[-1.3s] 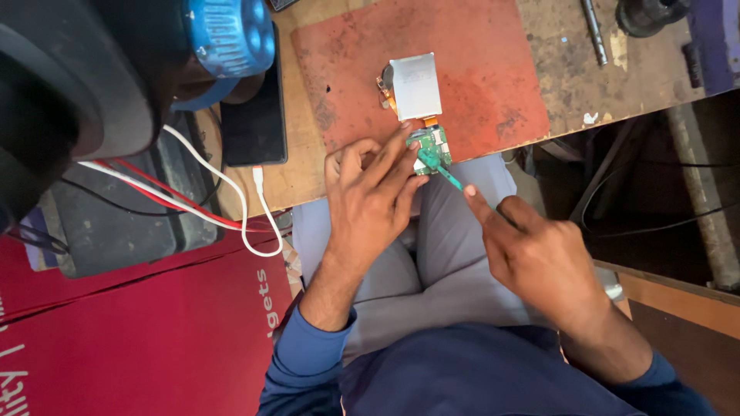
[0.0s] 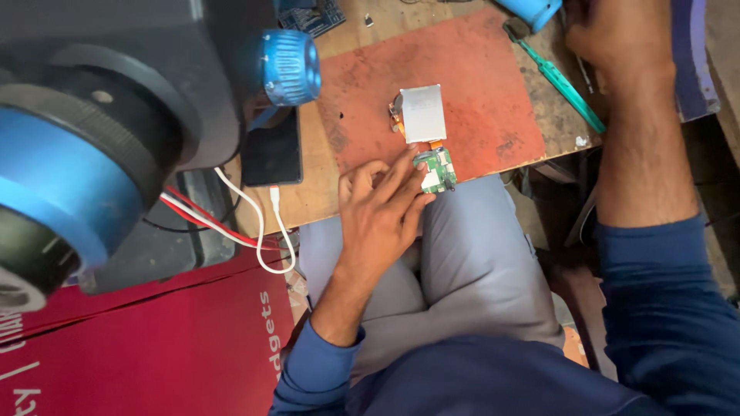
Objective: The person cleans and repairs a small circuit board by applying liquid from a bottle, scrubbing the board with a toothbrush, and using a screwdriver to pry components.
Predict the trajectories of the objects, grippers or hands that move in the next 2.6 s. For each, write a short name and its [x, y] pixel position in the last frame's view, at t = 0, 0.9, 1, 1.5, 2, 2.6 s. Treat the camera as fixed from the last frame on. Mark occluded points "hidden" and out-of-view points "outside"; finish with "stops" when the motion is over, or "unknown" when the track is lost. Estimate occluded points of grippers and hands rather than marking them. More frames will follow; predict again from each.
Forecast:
syringe dispenser with green plunger: hidden [524, 128] [513, 133] [496, 137] [497, 139] [497, 145]

